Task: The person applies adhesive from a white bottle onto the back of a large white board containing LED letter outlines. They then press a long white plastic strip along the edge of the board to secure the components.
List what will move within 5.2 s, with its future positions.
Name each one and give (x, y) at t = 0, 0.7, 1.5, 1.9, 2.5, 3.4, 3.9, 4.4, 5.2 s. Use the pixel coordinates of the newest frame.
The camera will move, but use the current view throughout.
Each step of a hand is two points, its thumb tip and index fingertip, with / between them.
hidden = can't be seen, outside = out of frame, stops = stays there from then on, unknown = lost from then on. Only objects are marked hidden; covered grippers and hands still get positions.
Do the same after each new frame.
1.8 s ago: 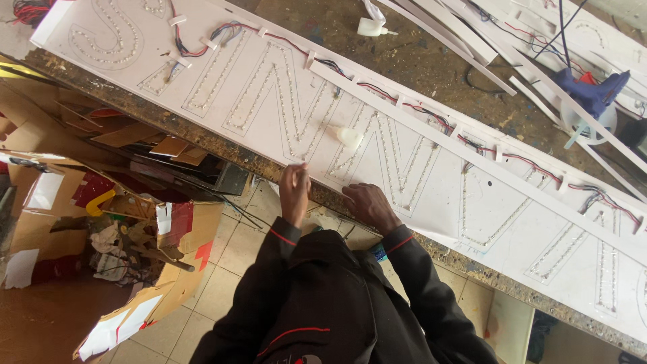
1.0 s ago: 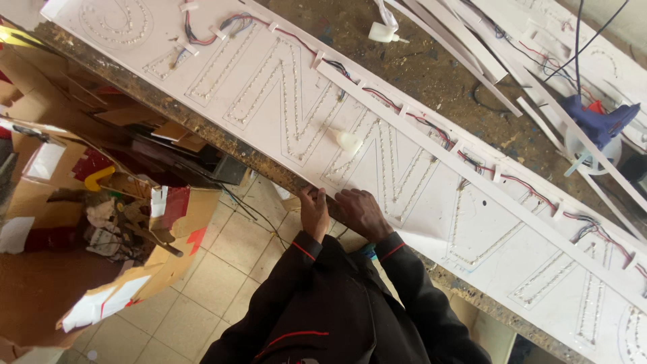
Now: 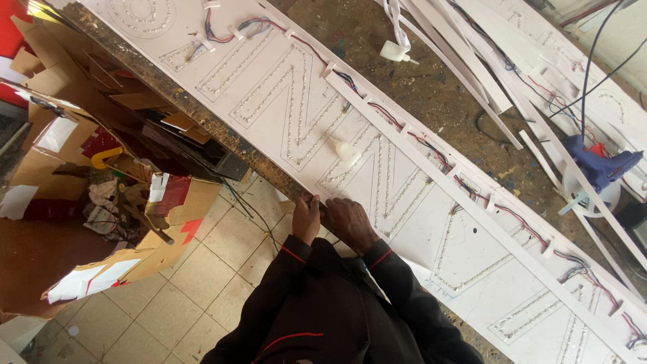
small white glue bottle: (346, 153) (346, 153) (346, 153) (346, 168) (325, 178) (348, 197) (360, 172) stops
left hand: (316, 196)/(312, 199) (314, 193)/(313, 197) (323, 202)/(311, 198) (323, 201)/(316, 200) (321, 201)/(315, 201) (319, 201)/(314, 198) (313, 203)/(318, 205) (306, 181)/(300, 186) (303, 182)/(297, 187)
right hand: (323, 210)/(331, 215) (324, 208)/(333, 213) (345, 173)/(355, 153) (337, 167)/(338, 164) (315, 179)/(324, 174) (334, 199)/(344, 196) (339, 202)/(353, 198) (333, 217)/(340, 217) (333, 216)/(338, 219)

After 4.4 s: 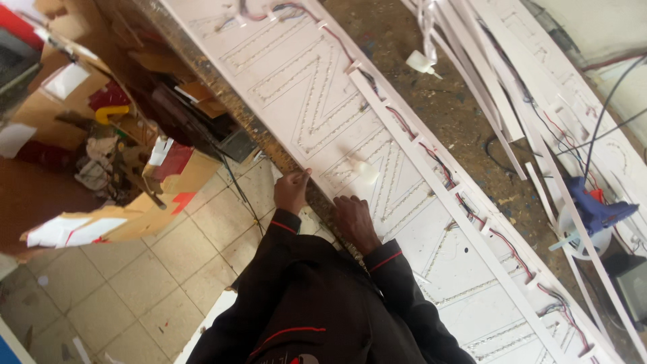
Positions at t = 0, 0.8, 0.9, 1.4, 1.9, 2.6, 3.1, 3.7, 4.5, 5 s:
left hand: (312, 170)/(305, 175) (310, 170)/(302, 175) (310, 170)/(302, 174) (334, 192)/(329, 193) (332, 199)/(339, 198) (335, 201)/(338, 199) (344, 204)/(340, 204) (354, 222)/(354, 223) (354, 224)/(347, 224) (364, 228)/(356, 229)
right hand: (331, 210)/(339, 213) (333, 209)/(336, 214) (332, 209)/(337, 213) (332, 212)/(334, 208) (331, 212)/(338, 204) (348, 225)/(356, 229) (356, 232)/(362, 238) (360, 238)/(365, 243) (366, 245)/(371, 247) (366, 243)/(372, 249)

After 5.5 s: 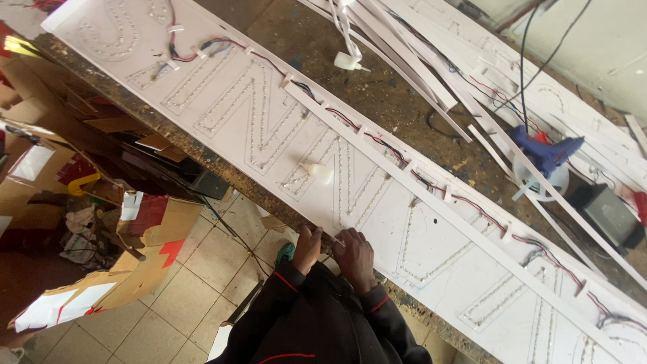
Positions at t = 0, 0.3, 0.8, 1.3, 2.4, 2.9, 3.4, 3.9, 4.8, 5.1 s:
small white glue bottle: (319, 172) (319, 172) (325, 200) (320, 197) (369, 236) (384, 211) stops
right hand: (334, 241)/(337, 240) (320, 185)/(326, 162) (308, 202)/(322, 196) (306, 201)/(317, 198) (356, 237)/(365, 237) (375, 220)/(389, 216) (348, 251)/(355, 255) stops

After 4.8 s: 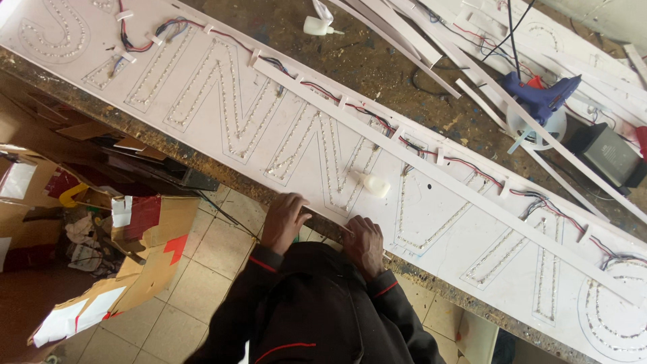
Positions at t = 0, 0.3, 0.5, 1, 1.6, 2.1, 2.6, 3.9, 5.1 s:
left hand: (311, 215)/(306, 204) (318, 207)/(311, 203) (319, 205)/(310, 205) (321, 205)/(313, 205) (317, 207)/(311, 209) (315, 209)/(309, 210) (316, 205)/(308, 209) (353, 231)/(343, 227) (362, 235)/(346, 233)
right hand: (340, 228)/(348, 232) (340, 229)/(349, 233) (340, 228)/(348, 231) (342, 230)/(354, 218) (352, 231)/(354, 227) (350, 229)/(352, 234) (351, 230)/(354, 235) (375, 248)/(379, 248) (387, 242)/(390, 225)

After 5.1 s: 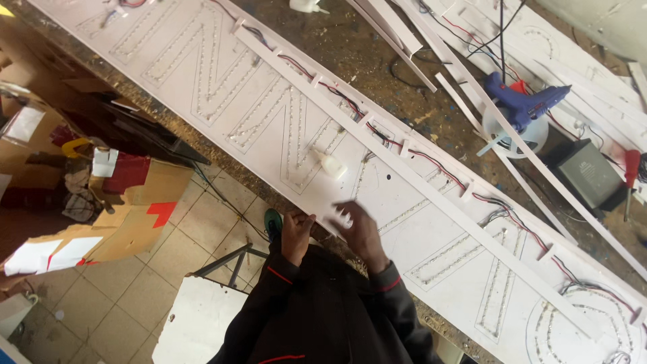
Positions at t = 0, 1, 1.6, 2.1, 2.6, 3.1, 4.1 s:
small white glue bottle: (331, 165) (319, 194) (323, 197) (360, 225) (371, 210) (365, 206) (365, 206)
right hand: (325, 221)/(333, 205) (308, 194)/(316, 189) (313, 196)/(320, 194) (350, 223)/(358, 225) (365, 209)/(382, 204) (334, 235)/(341, 237) (323, 227)/(329, 231)

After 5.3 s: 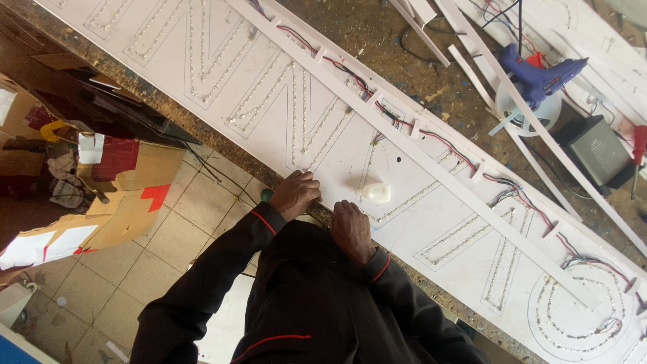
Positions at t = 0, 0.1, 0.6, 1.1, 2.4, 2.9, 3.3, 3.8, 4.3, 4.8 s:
long white plastic strip: (401, 141) (401, 141) (401, 141) (389, 149) (209, 8) outside (244, 26) (232, 25) (214, 28) (222, 15)
left hand: (320, 192)/(316, 198) (320, 190)/(315, 196) (325, 202)/(321, 196) (330, 162)/(323, 140) outside (193, 7)/(195, 5) (201, 56)/(204, 53) (187, 72)/(204, 66) (205, 96)/(214, 103) (175, 101)/(176, 90)
right hand: (335, 214)/(338, 217) (336, 216)/(338, 219) (374, 176)/(383, 170) (375, 150)/(384, 134) (173, 1)/outside outside (242, 25)/outside outside outside (228, 3)/outside

